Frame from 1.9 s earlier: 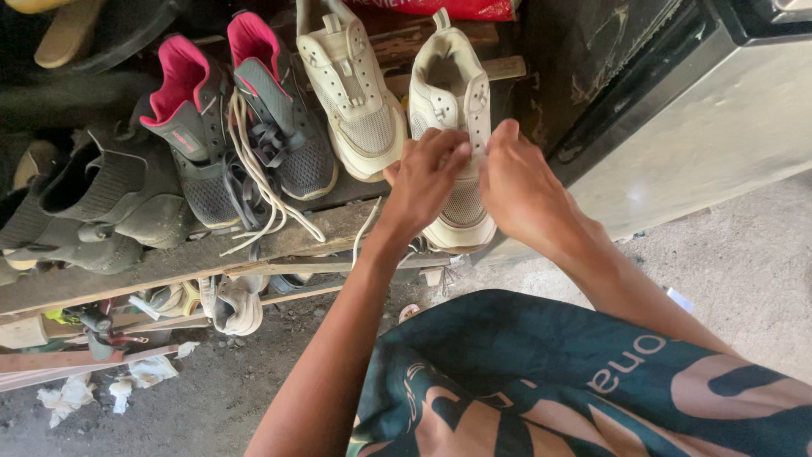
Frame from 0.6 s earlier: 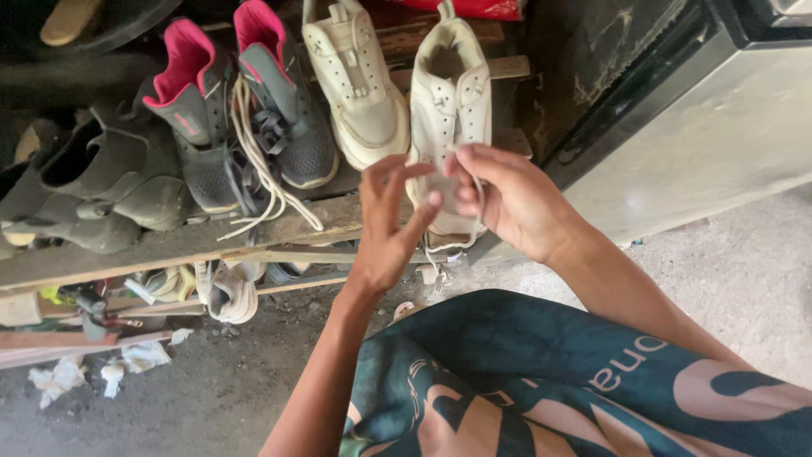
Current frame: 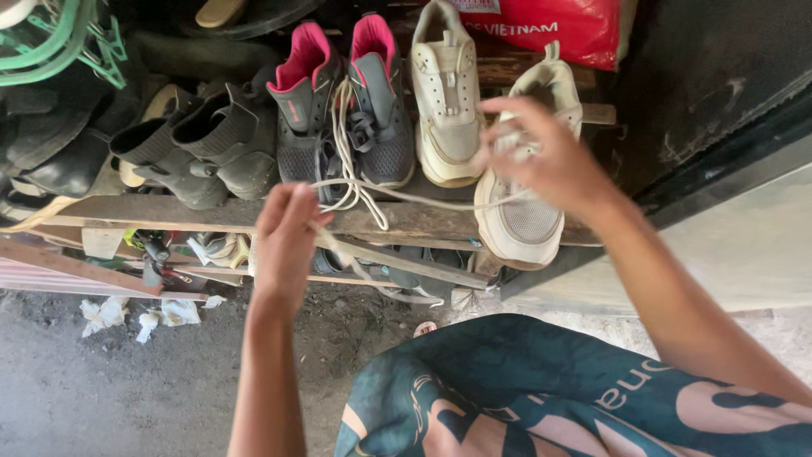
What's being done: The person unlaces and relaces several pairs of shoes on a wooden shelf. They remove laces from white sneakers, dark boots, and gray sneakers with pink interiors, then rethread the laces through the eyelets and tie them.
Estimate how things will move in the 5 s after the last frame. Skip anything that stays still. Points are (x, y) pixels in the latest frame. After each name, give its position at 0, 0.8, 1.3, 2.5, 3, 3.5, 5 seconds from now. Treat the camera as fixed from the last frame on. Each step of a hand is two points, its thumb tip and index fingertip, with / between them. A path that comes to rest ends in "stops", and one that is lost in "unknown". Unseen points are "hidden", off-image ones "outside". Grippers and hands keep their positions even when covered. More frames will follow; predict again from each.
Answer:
white sneaker: (530, 171) (530, 171) (572, 152) (638, 157) (637, 153) (468, 119) (523, 56)
white sneaker: (447, 95) (447, 95) (447, 95) (566, 59) (600, 70) stops
white shoelace: (368, 197) (439, 148) (451, 127) (478, 101) (490, 108) (296, 75) (382, 68)
left hand: (308, 186)/(320, 198) (437, 202)/(388, 112) (431, 122)/(424, 84) (525, 100)/(511, 100) (520, 107)/(509, 93) (323, 61)/(338, 71) (284, 99)/(267, 96)
right hand: (486, 158)/(486, 109) (457, 155)/(454, 152) (570, 160)/(609, 91) (636, 132)/(682, 121) (637, 133)/(681, 117) (463, 89)/(503, 67) (394, 129)/(398, 66)

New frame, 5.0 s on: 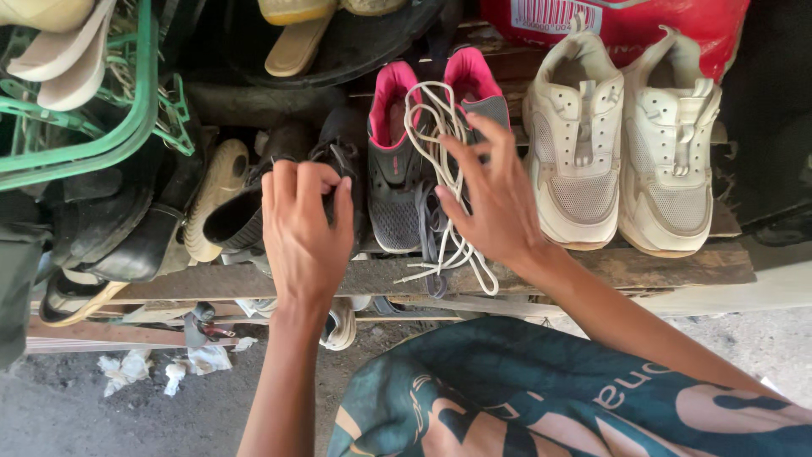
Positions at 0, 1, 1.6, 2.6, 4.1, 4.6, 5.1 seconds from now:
gray sneaker with pink lining: (398, 159) (398, 159) (398, 159) (398, 159) (428, 133) (426, 123) (486, 106)
white shoelace: (434, 133) (451, 140) (603, 145) (610, 126) (684, 172) stops
bundle of white and gray laces: (444, 222) (453, 202) (610, 161) (637, 148) (701, 185) stops
left hand: (349, 180)/(335, 179) (454, 209)/(445, 187) (587, 186)/(577, 140) (473, 167)/(473, 138) (412, 148)/(392, 130) (403, 125)/(392, 121) (459, 111)/(444, 102)
right hand: (446, 189)/(452, 132) (458, 215)/(447, 171) (612, 132)/(620, 104) (640, 166)/(645, 125) (539, 227)/(563, 178) (545, 227)/(568, 178) (582, 229)/(608, 183)

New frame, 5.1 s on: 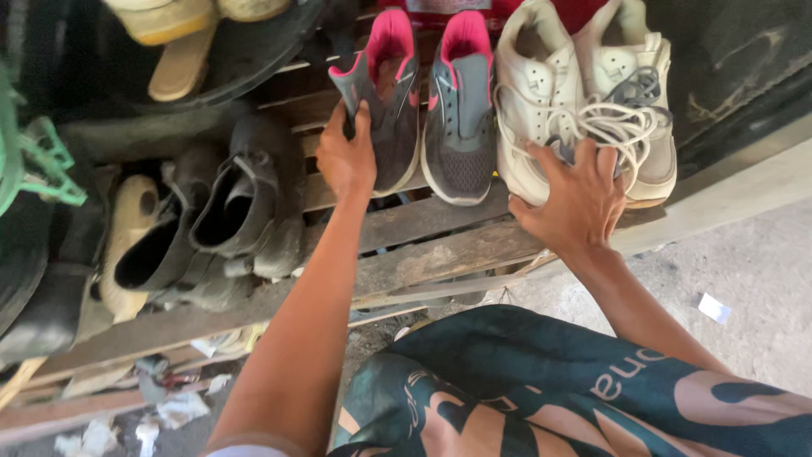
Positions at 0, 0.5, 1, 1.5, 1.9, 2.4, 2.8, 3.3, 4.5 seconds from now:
gray sneaker with pink lining: (384, 102) (369, 114) stops
dark ankle boot: (254, 201) (254, 201) (238, 180) (311, 247) (370, 226) (462, 220) (394, 248) (415, 236) (339, 283)
black shoelace: hidden hidden hidden hidden (377, 192) (428, 211) (361, 221) (384, 194) (333, 248)
left hand: (364, 108)/(346, 100) (374, 160)/(355, 133) (274, 215)/(244, 205) (318, 201)/(299, 205) (494, 149)/(508, 133) (432, 201)/(420, 187) (337, 213)/(327, 209) (361, 202)/(355, 210) (260, 247)/(276, 249)
right hand: (514, 203)/(527, 153) (500, 191)/(514, 150) (380, 222)/(373, 213) (372, 250)/(357, 218) (474, 175)/(473, 146) (497, 143)/(496, 134) (374, 116)/(373, 120) (393, 205)/(381, 181) (415, 254)/(404, 250)

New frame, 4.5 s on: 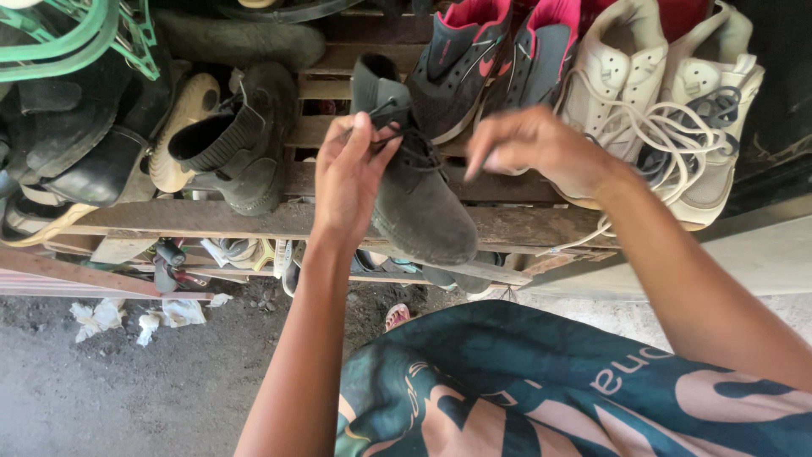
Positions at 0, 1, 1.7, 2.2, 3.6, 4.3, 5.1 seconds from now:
dark ankle boot: (412, 171) (373, 171) (397, 164) (413, 165) (396, 145) (401, 167) (402, 172)
black shoelace: (412, 146) (384, 162) (384, 145) (420, 158) (419, 146) (432, 178) (457, 177)
left hand: (357, 118)/(367, 126) (351, 132)/(335, 138) (319, 141)/(337, 150) (370, 170)/(378, 175) (359, 171)/(325, 144) (396, 141)/(371, 141) (390, 141)/(364, 149)
right hand: (489, 164)/(479, 159) (425, 177)/(403, 162) (395, 108)/(399, 103) (548, 100)/(558, 87) (429, 152)/(432, 143) (440, 202)/(463, 196) (541, 208)/(529, 215)

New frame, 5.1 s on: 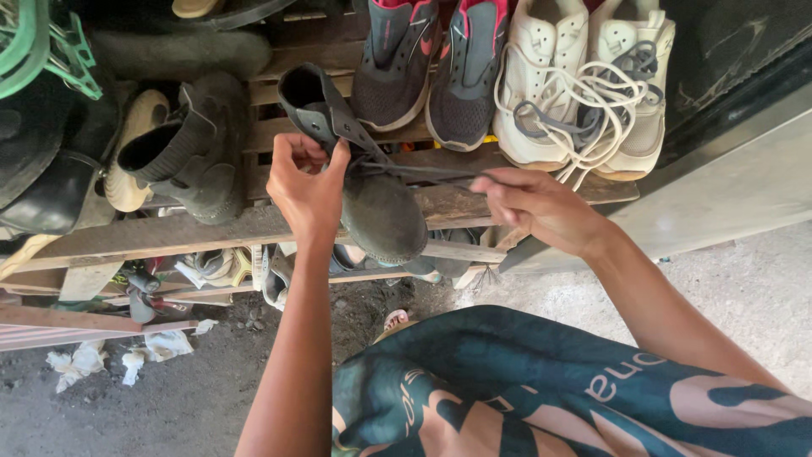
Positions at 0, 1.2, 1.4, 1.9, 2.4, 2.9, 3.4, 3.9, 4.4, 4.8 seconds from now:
dark ankle boot: (358, 171) (358, 167) (349, 174) (342, 172) (340, 177) (362, 171) (355, 169) (343, 162) (326, 162) (323, 145)
black shoelace: (412, 170) (347, 168) (353, 181) (354, 167) (342, 179) (366, 164) (460, 182) (368, 182) (344, 181) (343, 197)
left hand: (341, 141)/(315, 153) (337, 160)/(336, 147) (317, 174)/(334, 165) (335, 181)/(321, 170) (244, 118)/(207, 68) (357, 152)/(350, 143) (331, 149)/(323, 127) (306, 161)/(306, 149) (345, 198)/(323, 168) (333, 173)/(319, 145)
right hand: (499, 192)/(488, 200) (370, 174)/(371, 158) (373, 194)/(365, 165) (384, 163)/(367, 150) (359, 174)/(362, 159) (375, 173)/(379, 154) (536, 172)/(562, 176) (394, 193)/(377, 188) (346, 183)/(351, 175) (353, 225)/(387, 222)

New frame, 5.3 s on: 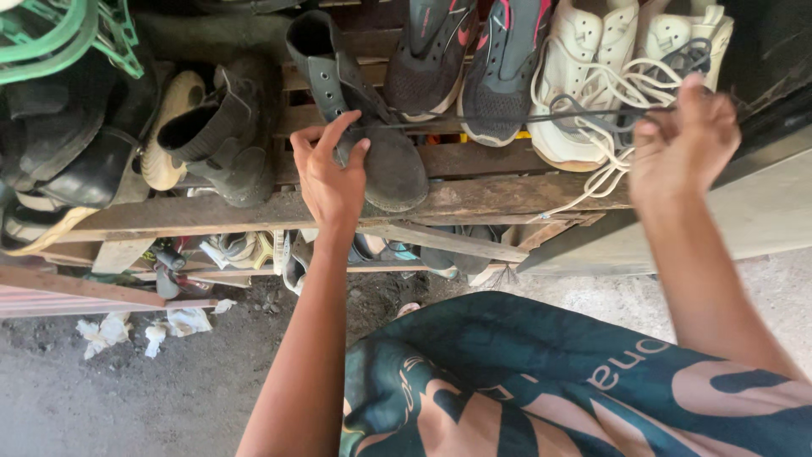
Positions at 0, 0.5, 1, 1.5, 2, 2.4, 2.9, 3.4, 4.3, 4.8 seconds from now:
dark ankle boot: (359, 121) (375, 136) (364, 139) (353, 131) (378, 117) (378, 117) (378, 117) (378, 117) (386, 113) (378, 120)
black shoelace: (533, 118) (433, 147) (385, 130) (469, 176) (486, 130) (559, 134) (656, 57) stops
left hand: (364, 146)/(353, 114) (405, 168)/(407, 169) (366, 161)/(356, 171) (399, 152)/(416, 162) (443, 132)/(457, 129) (550, 99)/(553, 107) (578, 56)/(580, 41) (410, 148)/(421, 143) (327, 83)/(346, 81) (314, 125)/(323, 129)
right hand: (690, 72)/(688, 109) (448, 128)/(446, 129) (404, 114)/(410, 110) (475, 95)/(485, 96) (487, 127)/(480, 109) (591, 40)/(577, 52) (770, 44)/outside (506, 123)/(493, 112) (430, 173)/(434, 101) (335, 165)/(320, 112)

